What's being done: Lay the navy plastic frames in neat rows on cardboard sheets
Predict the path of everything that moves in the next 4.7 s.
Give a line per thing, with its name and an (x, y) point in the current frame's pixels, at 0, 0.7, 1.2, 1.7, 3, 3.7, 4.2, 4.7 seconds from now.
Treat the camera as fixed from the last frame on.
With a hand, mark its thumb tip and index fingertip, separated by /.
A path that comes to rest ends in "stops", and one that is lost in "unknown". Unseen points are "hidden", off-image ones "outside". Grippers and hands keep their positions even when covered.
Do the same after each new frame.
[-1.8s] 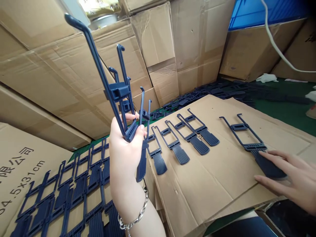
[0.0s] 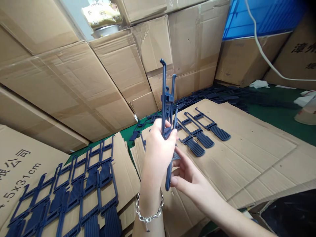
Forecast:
navy plastic frame: (172, 151) (242, 122) (254, 132) (225, 115) (223, 117) stops
navy plastic frame: hidden hidden hidden hidden (182, 127) (199, 166) (177, 200) (169, 195)
navy plastic frame: hidden hidden hidden hidden hidden (135, 137) (130, 148) (138, 145)
bunch of navy plastic frames: (168, 112) (157, 106) (153, 104) (144, 106) (176, 129) hidden hidden hidden
left hand: (175, 131)/(171, 128) (164, 127)/(160, 125) (159, 126)/(155, 124) (151, 127)/(148, 124) (187, 129)/(178, 132) (137, 135)/(135, 147) (132, 140)/(127, 153) (140, 139)/(137, 151)
right hand: (170, 177)/(172, 146) (251, 137)/(248, 133) (265, 145)/(267, 137) (228, 122)/(231, 117) (183, 161)/(192, 168) (220, 199)/(215, 202) outside/(183, 232) outside/(164, 230)

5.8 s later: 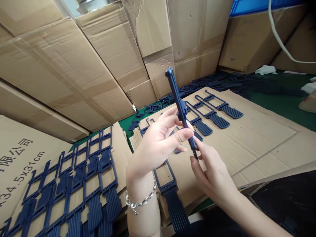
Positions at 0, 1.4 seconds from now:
navy plastic frame: (184, 118) (192, 171)
left hand: (193, 131)/(194, 128) (176, 177)/(165, 161)
right hand: (194, 158)/(191, 138) (213, 200)/(202, 181)

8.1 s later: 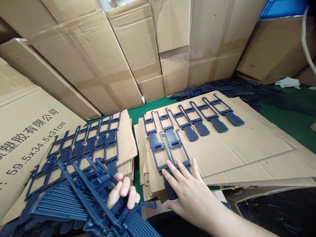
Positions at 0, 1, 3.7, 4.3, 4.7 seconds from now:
navy plastic frame: hidden hidden (197, 149) (211, 152) (206, 159)
bunch of navy plastic frames: hidden (113, 198) hidden (125, 189) (124, 190)
right hand: (165, 199)/(162, 171) (158, 207)/(154, 178) (209, 179)/(203, 162) (217, 170)/(209, 156) (217, 164)/(216, 153)

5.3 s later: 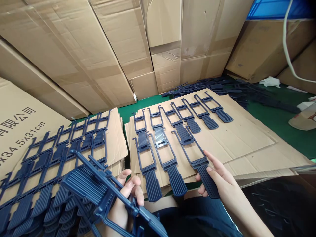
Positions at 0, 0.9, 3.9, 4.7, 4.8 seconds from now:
navy plastic frame: (196, 159) (189, 157) (190, 154) stops
navy plastic frame: hidden hidden (151, 174) (233, 131) (227, 131)
right hand: (206, 162)/(205, 152) (192, 167)/(196, 149) (174, 202)/(167, 187) (233, 146)/(229, 132) (229, 146)/(225, 136)

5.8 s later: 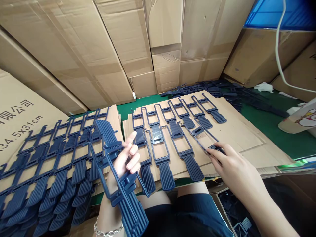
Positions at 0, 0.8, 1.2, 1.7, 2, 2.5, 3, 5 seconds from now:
navy plastic frame: (208, 144) (202, 146) stops
navy plastic frame: hidden (168, 141) (190, 137) (237, 128) (247, 130) (223, 140) (223, 142) (219, 140)
navy plastic frame: hidden (153, 142) (161, 136) (148, 116) (152, 111) (147, 112) (154, 114) hidden
left hand: (132, 144)/(134, 131) (186, 132)/(189, 130) (195, 131)/(200, 136) (171, 105)/(168, 105) (168, 93)/(170, 98) (169, 102)/(164, 99) (174, 105)/(173, 99) (243, 169)/(230, 150)
right hand: (214, 155)/(208, 150) (212, 134)/(208, 120) (233, 115)/(227, 115) (267, 147)/(268, 152) (257, 158)/(261, 148) (240, 166)/(233, 153) (234, 166)/(226, 156) unknown

